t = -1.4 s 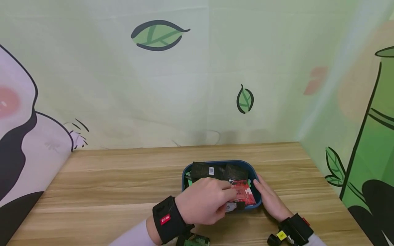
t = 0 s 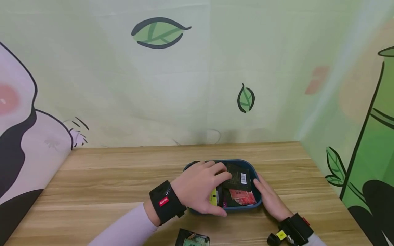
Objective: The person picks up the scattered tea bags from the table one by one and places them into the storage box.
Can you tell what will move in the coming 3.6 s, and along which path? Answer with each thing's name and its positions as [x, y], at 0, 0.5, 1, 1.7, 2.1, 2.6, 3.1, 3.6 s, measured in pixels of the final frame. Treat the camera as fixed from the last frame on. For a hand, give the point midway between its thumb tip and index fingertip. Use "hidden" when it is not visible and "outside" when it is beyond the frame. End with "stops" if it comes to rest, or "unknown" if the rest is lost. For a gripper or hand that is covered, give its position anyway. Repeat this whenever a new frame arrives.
green patterned tea bag: [194, 240] [194, 240] [202, 242] [202, 245] outside [212, 239] [229, 202] [234, 188]
left hand: [224, 189] [200, 222] [199, 239] [200, 241] [200, 242] [212, 232] [223, 195] [228, 181]

